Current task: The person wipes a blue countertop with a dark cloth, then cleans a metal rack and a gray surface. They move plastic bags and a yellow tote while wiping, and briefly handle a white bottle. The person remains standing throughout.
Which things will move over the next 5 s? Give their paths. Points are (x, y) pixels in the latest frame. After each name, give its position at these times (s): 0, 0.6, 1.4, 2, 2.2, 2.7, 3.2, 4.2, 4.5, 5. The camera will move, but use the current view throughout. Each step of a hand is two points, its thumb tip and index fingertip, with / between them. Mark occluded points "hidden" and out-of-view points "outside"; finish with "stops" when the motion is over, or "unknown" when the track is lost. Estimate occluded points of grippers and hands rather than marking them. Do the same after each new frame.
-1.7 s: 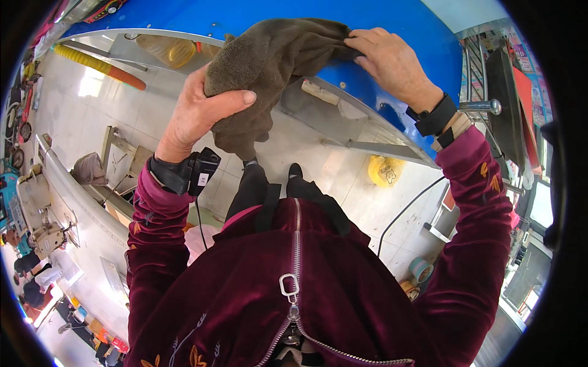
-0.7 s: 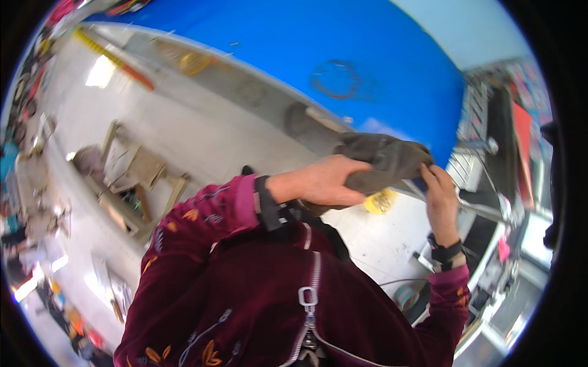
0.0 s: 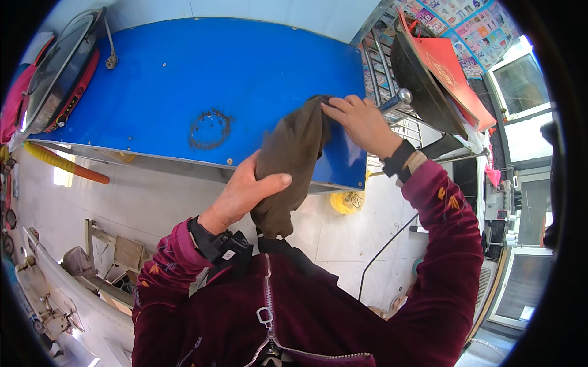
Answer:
dark olive cloth: (289, 161) (292, 167) (256, 144) (243, 138) (265, 145) (286, 147) (273, 128) (379, 222) (426, 228) (467, 213)
left hand: (288, 176)/(288, 150) (290, 182)/(291, 160) (245, 155)/(251, 138) (234, 154)/(242, 138) (258, 155)/(264, 141) (271, 166)/(277, 151) (260, 136)/(265, 125) (382, 228)/(385, 205) (408, 213)/(405, 207) (448, 168)/(453, 158)
right hand: (346, 119)/(326, 104) (354, 138)/(338, 119) (290, 88)/(267, 75) (280, 88)/(260, 76) (325, 105)/(309, 88) (346, 147)/(342, 123) (306, 88)/(305, 79) (384, 233)/(373, 201) (433, 239)/(428, 225) (472, 218)/(470, 210)

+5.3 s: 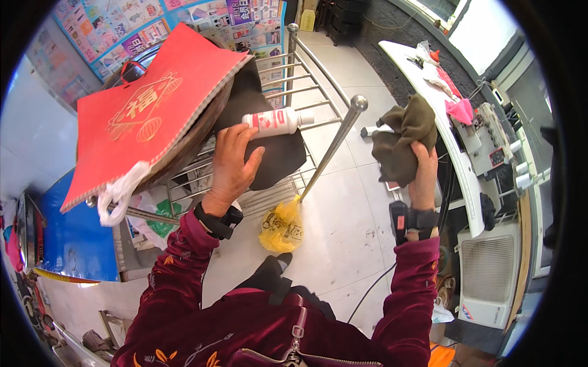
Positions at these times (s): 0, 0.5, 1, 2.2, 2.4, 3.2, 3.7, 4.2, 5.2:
dark olive cloth: (402, 139) (326, 160) (322, 147) (282, 85) (290, 129) (305, 64) (324, 123) (320, 137) (291, 160)
left hand: (258, 151)/(256, 131) (240, 136)/(236, 129) (212, 141)/(206, 139) (214, 155)/(200, 158) (210, 159)/(198, 161) (211, 157)/(199, 154) (200, 154)/(193, 150) (199, 157)/(179, 155) (202, 160)/(170, 154)
right hand: (414, 144)/(410, 130) (333, 158)/(327, 153) (332, 154)/(321, 146) (285, 95)/(284, 92) (288, 131)/(288, 131) (308, 87)/(307, 69) (336, 148)/(332, 130) (327, 142)/(323, 136) (299, 173)/(292, 166)

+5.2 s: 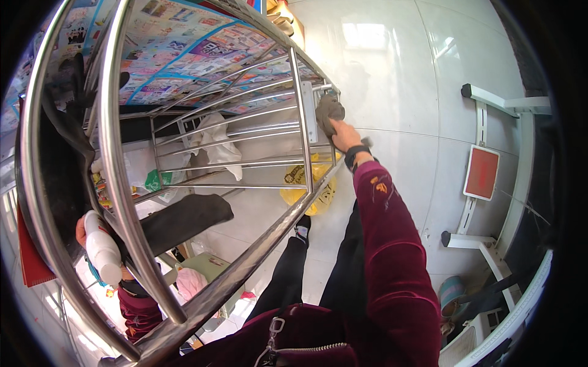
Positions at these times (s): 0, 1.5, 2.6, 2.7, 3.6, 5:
dark olive cloth: (329, 112) (298, 155) (354, 137) (382, 226) (215, 155) (162, 138)
left hand: (99, 235)/(82, 224) (92, 238)/(94, 210) (95, 226)/(92, 205) (97, 223)/(93, 206) (224, 291)/(222, 286) (228, 291)/(226, 286)
right hand: (334, 135)/(329, 121) (307, 167)/(287, 147) (378, 174)/(365, 152) (392, 211)/(384, 189) (222, 174)/(213, 158) (176, 150)/(168, 146)

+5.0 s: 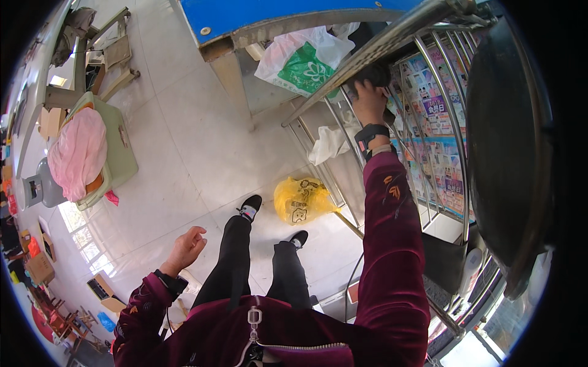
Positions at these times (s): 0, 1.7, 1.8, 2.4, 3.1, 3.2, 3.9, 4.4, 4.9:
dark olive cloth: (369, 81) (362, 109) (361, 114) (337, 178) (307, 241) (319, 237) (365, 160) (406, 86) (349, 113)
left hand: (203, 242)/(202, 234) (209, 239)/(210, 232) (209, 238)/(210, 232) (244, 255)/(245, 246) (234, 261)/(235, 253) (228, 257)/(229, 249) (221, 249)/(222, 241) (214, 243)/(214, 237) (216, 239)/(216, 232)
right hand: (355, 98)/(354, 83) (345, 132)/(354, 118) (340, 138)/(349, 124) (381, 248)/(389, 243) (317, 245)/(315, 232) (326, 245)/(326, 231) (374, 167)/(381, 152) (416, 92)/(425, 86) (331, 123)/(346, 107)

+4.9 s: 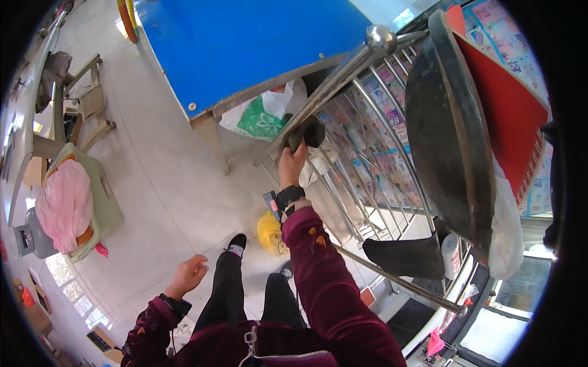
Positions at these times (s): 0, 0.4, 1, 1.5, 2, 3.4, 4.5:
dark olive cloth: (305, 134) (325, 117) (300, 235) (434, 290) (368, 263) (446, 259) (388, 221)
left hand: (204, 269)/(203, 262) (206, 259)/(205, 251) (210, 204)/(214, 195) (333, 210)/(352, 190) (405, 215)/(436, 198) (403, 197)/(412, 177) (393, 183)/(393, 151)
right hand: (290, 146)/(301, 130) (330, 124)/(342, 104) (306, 241)/(306, 221) (421, 297)/(432, 287) (372, 264)/(379, 254) (425, 271)/(445, 261) (382, 226)/(389, 216)

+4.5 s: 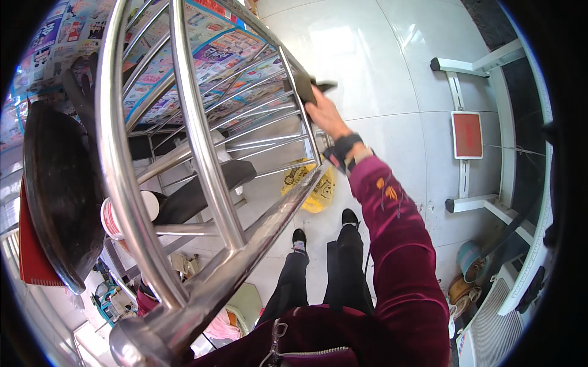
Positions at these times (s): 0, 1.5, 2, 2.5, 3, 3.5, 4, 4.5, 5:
dark olive cloth: (308, 89) (313, 84) outside outside (329, 154) (385, 306) (208, 305) hidden (214, 306)
left hand: (129, 228)/(119, 211) (144, 251)/(130, 241) (147, 224)/(134, 216) (154, 223)/(136, 211) (152, 208)/(135, 198) (161, 206)/(136, 194) (194, 264)/(189, 248) (234, 281)/(242, 275) (199, 306)/(211, 288)
right hand: (309, 105)/(303, 83) (310, 81)/(307, 72) (255, 9)/outside (256, 12)/outside (375, 185)/(334, 113) (407, 333)/(434, 304) (240, 332)/(200, 312) unknown

